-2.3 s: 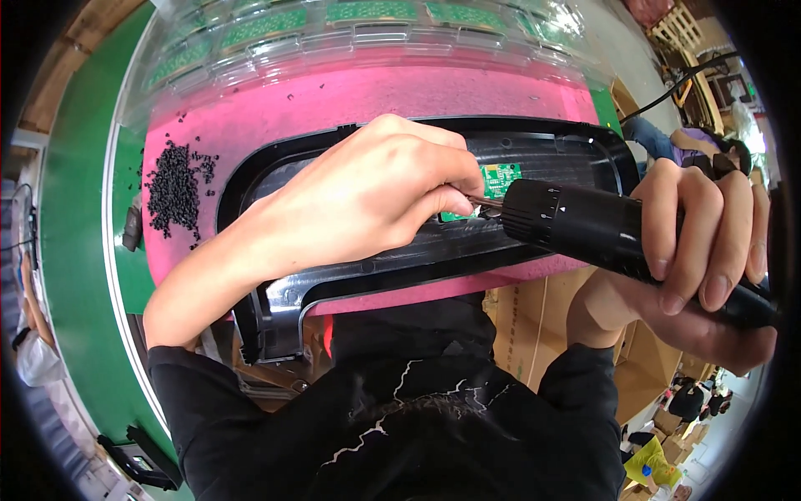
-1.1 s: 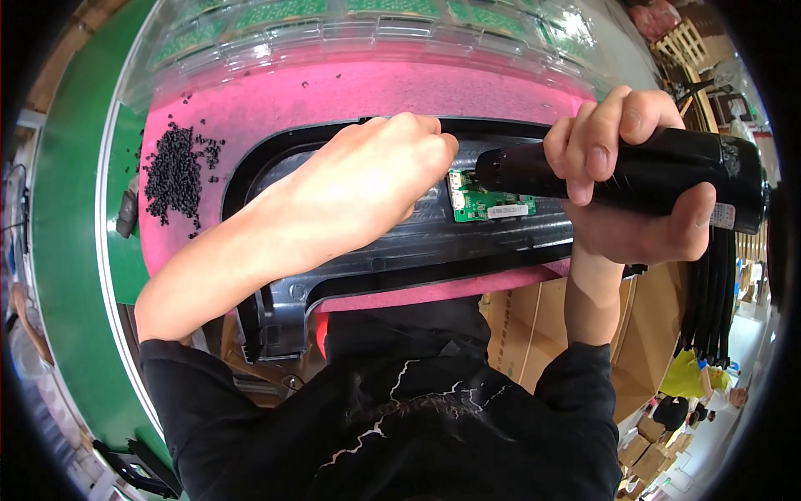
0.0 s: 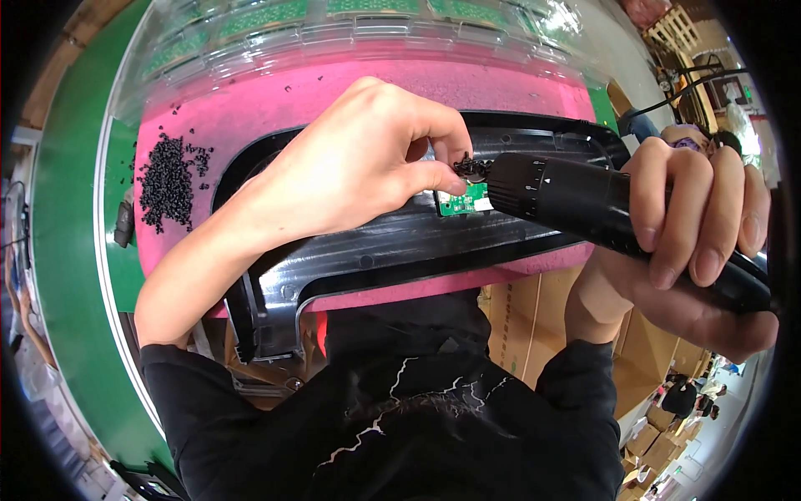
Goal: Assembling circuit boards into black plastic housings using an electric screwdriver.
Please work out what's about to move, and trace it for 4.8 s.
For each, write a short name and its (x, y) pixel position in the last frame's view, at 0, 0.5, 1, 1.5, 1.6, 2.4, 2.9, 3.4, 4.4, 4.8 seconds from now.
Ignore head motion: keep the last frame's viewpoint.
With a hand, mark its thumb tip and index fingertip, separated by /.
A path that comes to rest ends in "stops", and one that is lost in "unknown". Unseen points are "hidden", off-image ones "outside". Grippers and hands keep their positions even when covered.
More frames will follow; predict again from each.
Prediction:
black electric screwdriver: (613, 213) (591, 210) (582, 196) (622, 238) (625, 241) (653, 196) (673, 176) (610, 84) (568, 83) (568, 83)
black plastic housing with mounted circuit board: (419, 219) (419, 219) (419, 219) (419, 219) (419, 219) (419, 219) (419, 219) (419, 219) (430, 212) (354, 261)
clear plastic tray: (363, 19) (363, 19) (363, 19) (363, 19) (363, 19) (363, 19) (363, 19) (363, 19) (363, 19) outside
left hand: (445, 179)/(450, 157) (435, 162)/(421, 152) (416, 169)/(405, 147) (443, 197)/(455, 182) (450, 204)/(465, 187) (427, 230)/(449, 190) outside outside (274, 334)/(275, 346) (241, 416)/(251, 363)
right hand: (737, 365)/(746, 238) (709, 328)/(630, 176) (669, 262)/(543, 128) (746, 353)/(747, 257) (748, 349)/(748, 260) (738, 214)/(679, 155) (710, 199)/(652, 145) (664, 70)/(647, 74) (552, 75)/(551, 29) (525, 58)/(521, 23)

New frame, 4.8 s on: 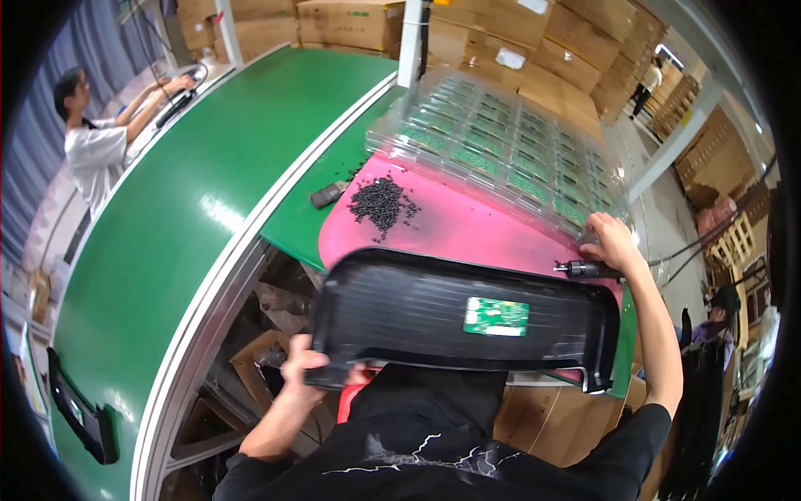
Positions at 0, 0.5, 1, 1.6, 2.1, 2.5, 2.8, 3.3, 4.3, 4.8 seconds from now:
black plastic housing with mounted circuit board: (461, 316) (189, 206) hidden hidden (121, 272) stops
clear plastic tray: (507, 144) (513, 98) (629, 31) hidden hidden outside outside outside hidden hidden
black plastic housing: hidden hidden hidden hidden hidden hidden hidden hidden (687, 418) (580, 363)
left hand: (313, 359)/(349, 336) (159, 317)/(172, 292) (203, 224)/(222, 208) (489, 410)/(503, 410) (561, 369)/(563, 373) (559, 355)/(559, 355) (552, 368)/(554, 369) (542, 375)/(546, 377) (549, 400)/(557, 394) (512, 306)/(522, 285)
right hand: (589, 251)/(594, 228) (638, 151)/(640, 139) (758, 209)/(766, 217) unknown

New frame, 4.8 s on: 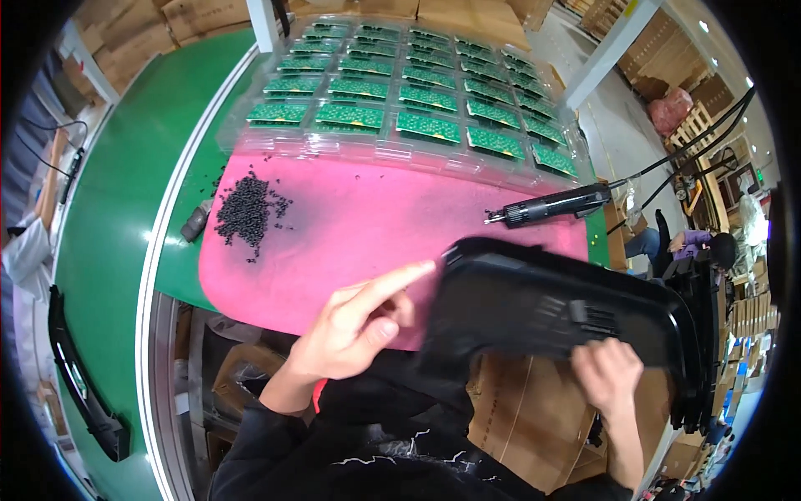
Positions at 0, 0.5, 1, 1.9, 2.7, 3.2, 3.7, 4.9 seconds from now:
black electric screwdriver: (553, 205) (553, 205) (553, 205) (553, 205) (553, 205) (553, 205) (528, 160) (563, 285)
black plastic housing: (557, 311) (441, 278) (428, 286) stops
green circuit board: (428, 127) (425, 125) (422, 206) (461, 264) (461, 273) stops
left hand: (400, 322)/(416, 282) (287, 284)/(284, 305) (318, 262)/(303, 189) (419, 282)/(437, 240) (407, 292)/(436, 248) (406, 294)/(443, 239) (418, 286)/(440, 235) (446, 266)/(451, 258)
right hand: (587, 365)/(585, 354) (446, 164)/(442, 138) (477, 202)/(453, 192) (492, 288)/(500, 246) (491, 299)/(498, 255) (610, 203)/(617, 180) (546, 128)/(539, 130) (682, 338)/(674, 288)

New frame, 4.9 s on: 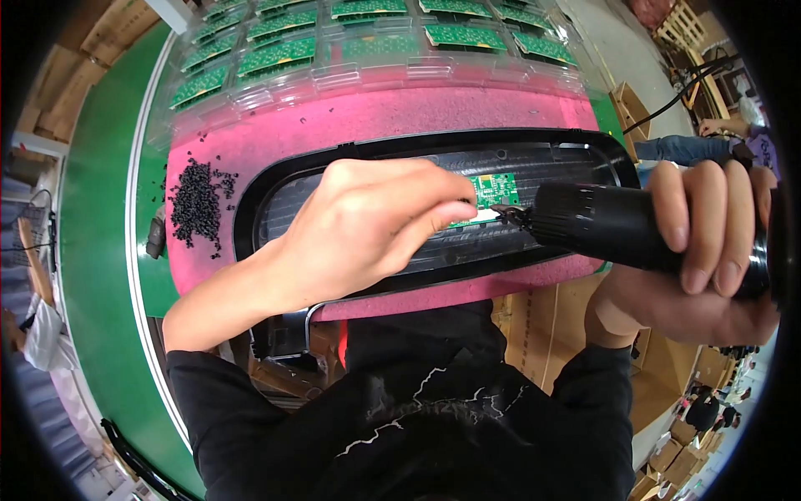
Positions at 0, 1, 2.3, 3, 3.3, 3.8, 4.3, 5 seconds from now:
black electric screwdriver: (645, 229) (630, 243) (599, 128) (601, 223) (593, 199) (554, 120) (555, 139) (593, 224)
left hand: (458, 204)/(463, 192) (443, 213)/(440, 200) (407, 246)/(391, 239) (443, 217)/(451, 200) (430, 209)/(431, 193) (391, 215)/(387, 208) (417, 214)/(399, 205) (441, 215)/(440, 203)
right hand: (767, 304)/(759, 231) (747, 344)/(747, 251) (629, 95)/(582, 83) (744, 332)/(738, 195) (738, 296)/(696, 144) (584, 97)/(510, 78) (625, 130)/(531, 81) (719, 324)/(670, 177)

